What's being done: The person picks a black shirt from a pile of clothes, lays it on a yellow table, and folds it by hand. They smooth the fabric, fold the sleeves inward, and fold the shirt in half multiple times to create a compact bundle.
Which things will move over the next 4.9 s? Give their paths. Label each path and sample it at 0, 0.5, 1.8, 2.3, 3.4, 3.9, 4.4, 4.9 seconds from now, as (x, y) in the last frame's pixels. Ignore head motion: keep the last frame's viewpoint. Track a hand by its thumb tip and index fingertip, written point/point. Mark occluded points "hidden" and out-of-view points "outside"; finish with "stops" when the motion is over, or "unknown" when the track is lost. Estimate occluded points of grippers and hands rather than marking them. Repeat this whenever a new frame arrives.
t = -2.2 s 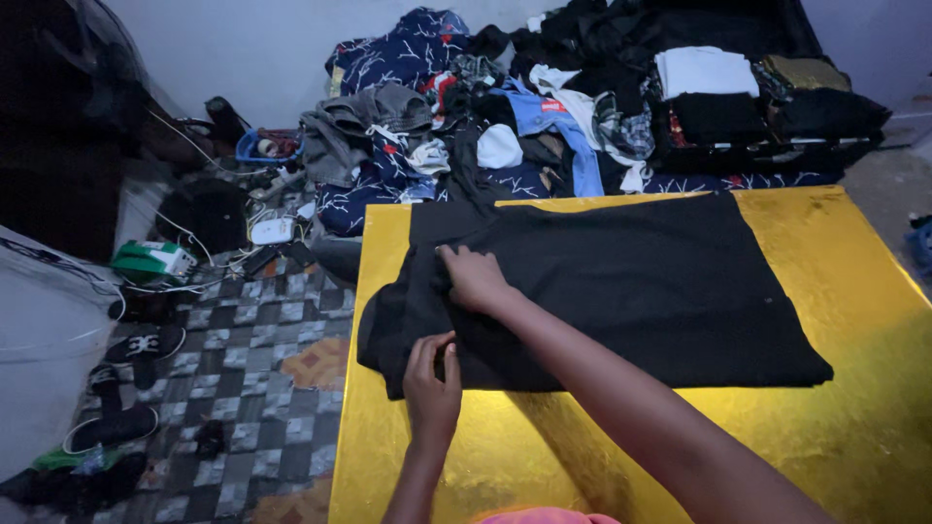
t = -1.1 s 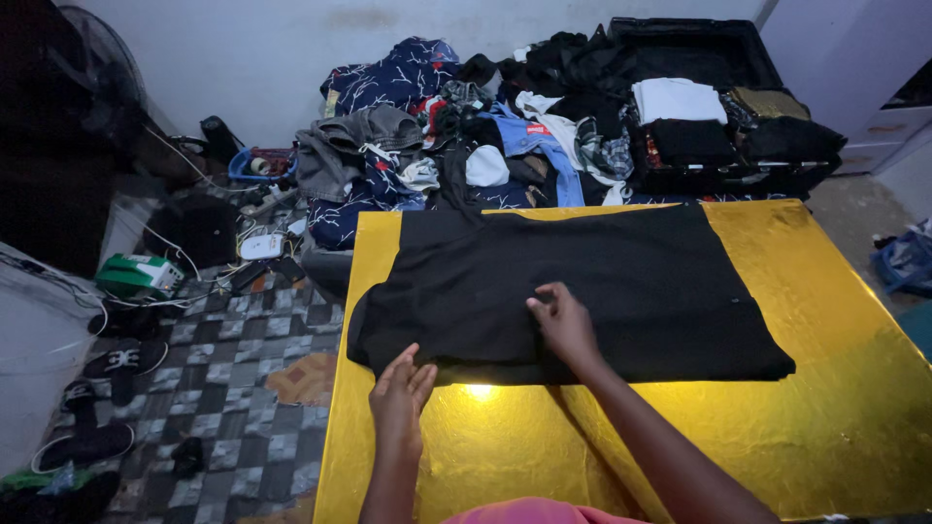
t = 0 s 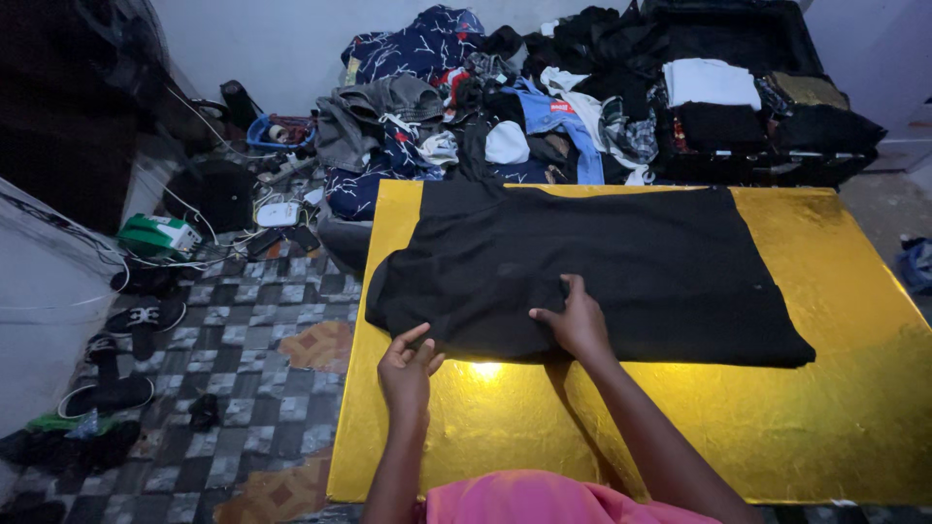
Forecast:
black shirt: (580, 274) (580, 274) (578, 264) (581, 267) (576, 271) (576, 277) (577, 276) (551, 285)
left hand: (432, 343)/(428, 326) (429, 349)/(426, 326) (413, 330)/(392, 335) (484, 313)/(468, 297) (506, 323)/(482, 284) (506, 321)/(474, 283) (478, 261)/(460, 258) (448, 202)/(411, 188)
right hand: (531, 314)/(568, 277) (547, 311)/(559, 264) (540, 320)/(559, 282) (531, 283)/(533, 271) (514, 313)/(528, 280) (662, 293)/(694, 269) (706, 261)/(728, 233) (677, 212)/(663, 194)

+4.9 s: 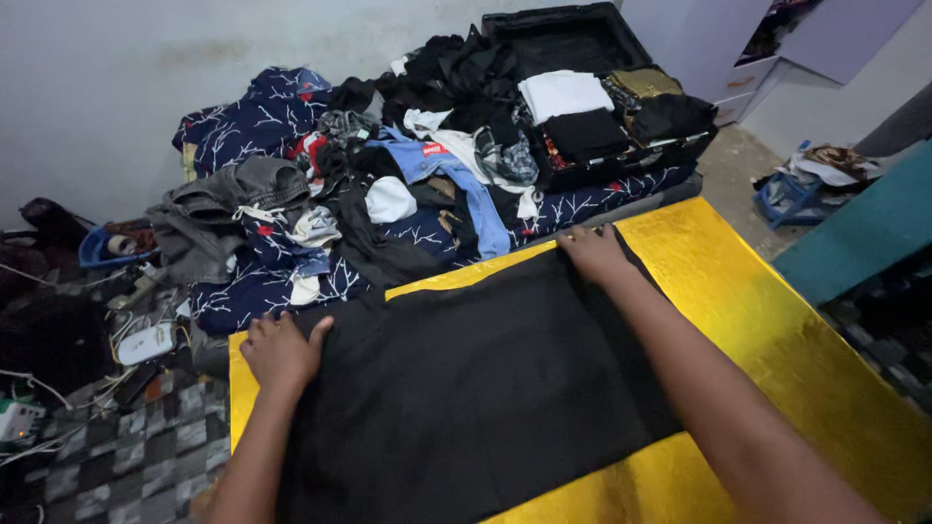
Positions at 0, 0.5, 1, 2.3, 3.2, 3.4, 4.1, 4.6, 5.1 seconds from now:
black shirt: (473, 386) (478, 396) (479, 393) (501, 474) (508, 430) (505, 432) (500, 434) (502, 428) (496, 421)
left hand: (328, 320)/(279, 315) (311, 300)/(298, 302) (261, 322)/(259, 309) (349, 508)/(375, 501) (320, 406)/(319, 399) (312, 419)/(312, 410) (320, 415)/(299, 403) (404, 433)/(363, 395) (399, 429)/(361, 388)
right hand: (578, 253)/(560, 236) (595, 272)/(586, 248) (637, 271)/(634, 262) (376, 519)/(350, 472) (457, 399)/(469, 381) (452, 384)/(465, 365) (449, 379)/(450, 353) (409, 431)/(407, 396) (505, 400)/(521, 354)

